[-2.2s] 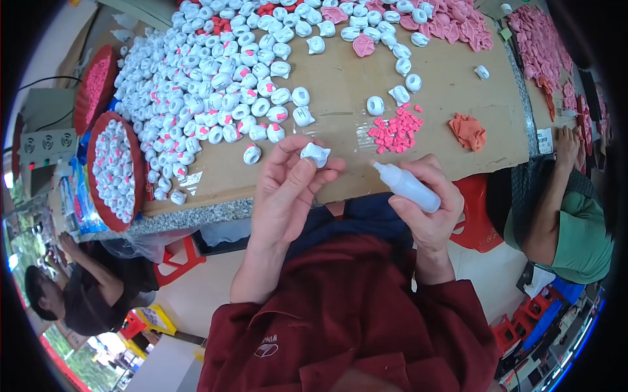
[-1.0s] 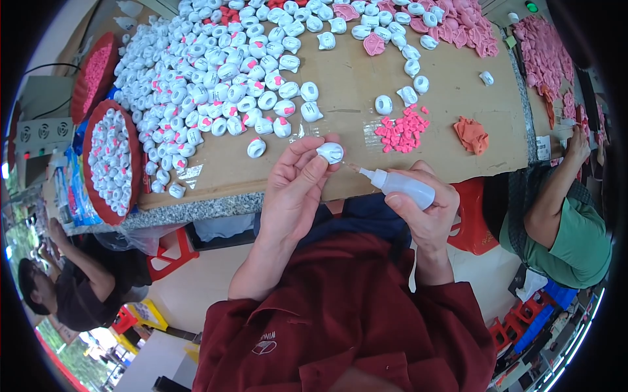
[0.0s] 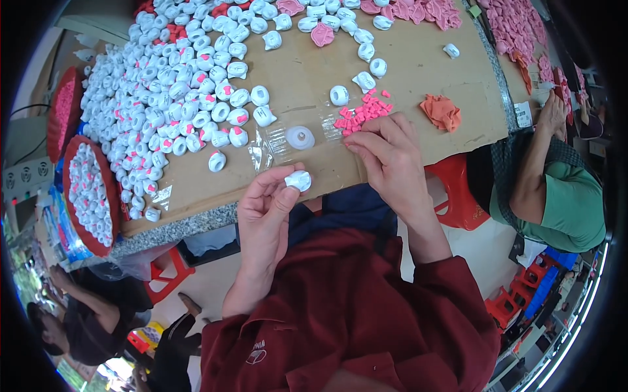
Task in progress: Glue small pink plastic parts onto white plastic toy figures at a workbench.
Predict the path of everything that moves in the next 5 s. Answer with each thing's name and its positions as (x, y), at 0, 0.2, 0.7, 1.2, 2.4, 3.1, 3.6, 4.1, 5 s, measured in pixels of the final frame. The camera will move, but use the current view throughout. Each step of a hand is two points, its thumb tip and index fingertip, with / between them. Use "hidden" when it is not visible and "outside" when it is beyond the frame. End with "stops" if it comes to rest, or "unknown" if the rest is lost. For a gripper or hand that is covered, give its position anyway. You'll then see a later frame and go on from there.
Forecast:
translucent glue bottle: (299, 137) (299, 137) (299, 137) (299, 137) (364, 133) (392, 181) (377, 183) (379, 182) (371, 158)
white toy figure: (298, 180) (299, 182) (313, 181) (320, 185) hidden (291, 123) stops
white toy figure: (339, 95) (339, 95) (339, 95) (339, 95) (339, 95) (296, 167) (296, 170) (297, 169) (292, 175)
small pink plastic part: hidden (349, 146) (324, 176) (329, 182) hidden hidden hidden hidden hidden
left hand: (288, 190)/(287, 166) (290, 191)/(289, 167) (315, 195)/(304, 173) (320, 197)/(313, 177) (317, 112)/(313, 88) (295, 179)/(290, 147) (291, 176)/(295, 158) (292, 176)/(296, 155) (293, 187)/(287, 161)
right hand: (360, 145)/(358, 136) (361, 149)/(357, 139) (337, 185)/(340, 175) (335, 189)/(337, 178) (357, 148)/(367, 122) (377, 194)/(386, 158) (368, 197)/(368, 166) (368, 194)/(370, 165) (352, 172)/(361, 144)

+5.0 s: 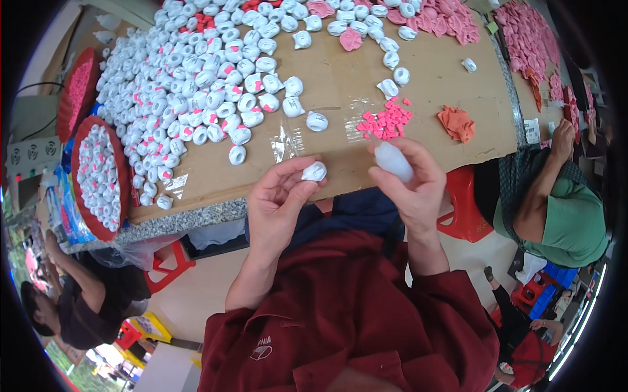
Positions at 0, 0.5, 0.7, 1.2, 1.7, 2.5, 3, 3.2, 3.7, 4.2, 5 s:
translucent glue bottle: (391, 161) (333, 146) (333, 146) (333, 146) (333, 146) (333, 147) (404, 177) (400, 182) (390, 177) (392, 177) (333, 140)
white toy figure: (314, 172) (306, 184) (325, 185) (335, 184) (346, 189) (300, 163) (272, 148) (261, 142) stops
white toy figure: hidden hidden hidden hidden hidden hidden (306, 118) (309, 148) (312, 158) (309, 158) (308, 183)
small pink plastic part: hidden hidden hidden (372, 172) (352, 190) hidden hidden hidden hidden hidden hidden
left hand: (313, 184)/(308, 159) (304, 194)/(301, 172) (321, 194)/(320, 172) (330, 194)/(330, 171) (341, 198)/(346, 177) (306, 90)/(296, 72) (310, 129)/(303, 98) (312, 162)/(304, 132) (308, 166)/(289, 123) (305, 165)/(286, 124) (312, 199)/(301, 168)
right hand: (372, 174)/(382, 147) (375, 156)/(386, 140) (393, 153)/(397, 142) (380, 178)/(381, 171) (360, 189)/(362, 180) (335, 162)/(348, 133) (385, 187)/(400, 152) (380, 197)/(390, 165) (373, 191)/(380, 162) (375, 189)/(381, 163) (328, 155)/(335, 130)

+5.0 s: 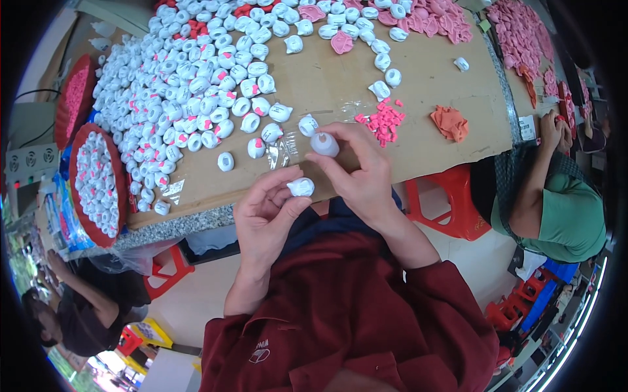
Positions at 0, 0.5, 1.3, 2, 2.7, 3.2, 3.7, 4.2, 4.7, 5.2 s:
translucent glue bottle: (325, 144) (321, 147) (321, 147) (324, 146) (381, 186) (378, 182) (373, 165) (321, 148) stops
white toy figure: (301, 187) (321, 189) (329, 190) (274, 133) stops
white toy figure: hidden hidden hidden hidden (293, 161) (293, 164) (293, 167) (300, 179) (309, 180) (319, 180)
small pink plastic part: hidden (358, 145) (338, 189) hidden hidden hidden hidden hidden hidden hidden
small pink plastic part: hidden hidden hidden hidden hidden hidden hidden hidden (349, 145) (334, 177)
left hand: (306, 203)/(294, 172) (320, 204)/(313, 178) (328, 198)/(328, 182) (268, 87)/(258, 77) (291, 173)/(290, 145) unknown
right hand: (320, 158)/(326, 134) (373, 150)/(371, 141) (345, 189)/(348, 182) (330, 160)/(339, 135) (368, 199)/(371, 166) (363, 195)/(370, 165) (360, 177)/(367, 148) (368, 142)/(366, 128) (364, 142)/(358, 133) (348, 183)/(350, 174)

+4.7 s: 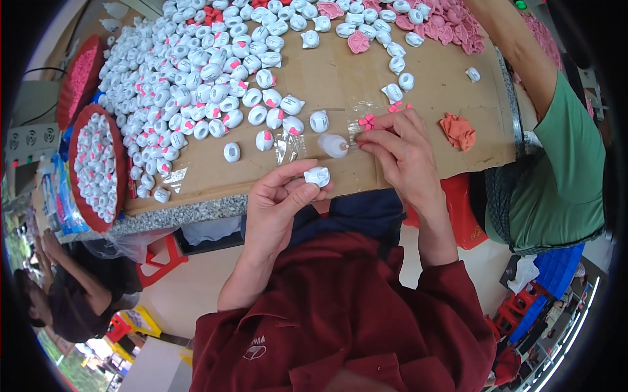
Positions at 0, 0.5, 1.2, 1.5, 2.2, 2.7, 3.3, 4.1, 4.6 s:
translucent glue bottle: (333, 145) (333, 145) (333, 145) (333, 145) (366, 139) (398, 139) (399, 178) (397, 181) (342, 135)
white toy figure: (317, 176) (328, 177) (332, 188) (286, 144) (259, 151) stops
white toy figure: (310, 39) (310, 39) (310, 39) (310, 39) (310, 39) (324, 45) (318, 151) (316, 152) (304, 166)
small pink plastic part: (359, 144) (342, 174) (342, 188) hidden hidden hidden hidden hidden hidden
left hand: (313, 187)/(314, 163) (326, 192)/(320, 167) (328, 195)/(333, 178) (296, 156)/(289, 133) (253, 78)/(249, 65) (323, 56)/(324, 39) (327, 167)/(309, 113) (322, 167)/(306, 118) (304, 179)/(298, 151)
right hand: (374, 143)/(369, 133) (356, 182)/(359, 173) (345, 187)/(351, 179) (347, 176)/(360, 158) (359, 149)/(370, 128) (380, 151)/(397, 125) (383, 191)/(390, 167) (380, 192)/(387, 168) (337, 144)/(344, 117)

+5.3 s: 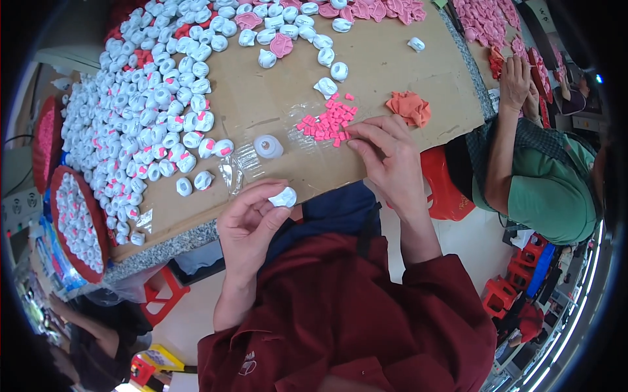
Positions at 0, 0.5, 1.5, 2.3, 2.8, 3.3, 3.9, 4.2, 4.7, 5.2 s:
translucent glue bottle: (268, 147) (268, 147) (268, 147) (364, 135) (362, 169) (342, 177) (339, 176) (337, 174) (277, 137) (264, 138)
white toy figure: (284, 198) (294, 184) (281, 189) hidden hidden hidden hidden hidden hidden hidden
white toy figure: (247, 37) (247, 37) (247, 37) (248, 33) (259, 152) (247, 172) (241, 172) (241, 175) (250, 191) (285, 187)
small pink plastic part: hidden (345, 132) (289, 188) hidden hidden hidden hidden hidden hidden hidden
left hand: (284, 212)/(277, 188) (294, 197)/(285, 173) (271, 194)/(269, 178) (245, 47)/(246, 28) (272, 161)/(262, 132) (261, 177)/(252, 149) (256, 178)/(248, 153) (257, 181)/(249, 155) (260, 200)/(250, 176) (285, 202)/(276, 176)
right hand: (356, 141)/(355, 130) (360, 133)/(358, 128) (303, 185)/(305, 178) (354, 148)/(366, 121) (353, 183)/(355, 145) (332, 187)/(332, 156) (331, 186)/(329, 157) (332, 182)/(329, 154) (280, 149)/(279, 119) (357, 140)/(356, 129)

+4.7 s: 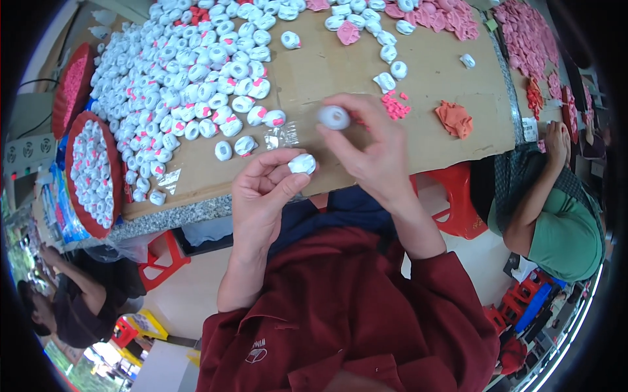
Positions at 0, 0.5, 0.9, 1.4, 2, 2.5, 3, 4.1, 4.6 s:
translucent glue bottle: (334, 118) (320, 117) (320, 117) (320, 117) (320, 117) (320, 117) (441, 129) (408, 173) (404, 171)
white toy figure: (302, 165) (334, 168) (351, 158) (359, 159) (351, 165) (294, 139) hidden hidden hidden
white toy figure: (385, 82) (385, 82) (385, 82) (385, 82) (385, 82) (385, 82) (385, 81) (319, 139) (315, 138)
small pink plastic part: hidden hidden (385, 128) (363, 163) (356, 167) (302, 140) hidden hidden hidden
left hand: (302, 178)/(295, 152) (326, 184)/(322, 157) (342, 173)/(336, 149) (347, 169)/(350, 148) (343, 175)/(346, 156) (289, 149)/(288, 133) (373, 72)/(375, 57) (305, 146)/(312, 123) (302, 144)/(306, 122)
right hand: (330, 131)/(336, 102) (402, 138)/(402, 128) (395, 132)/(395, 123) (374, 164)/(378, 158) (364, 169)/(366, 161) (344, 153)/(357, 135) (425, 135)/(437, 111) (386, 183)/(392, 153) (385, 178)/(390, 150)

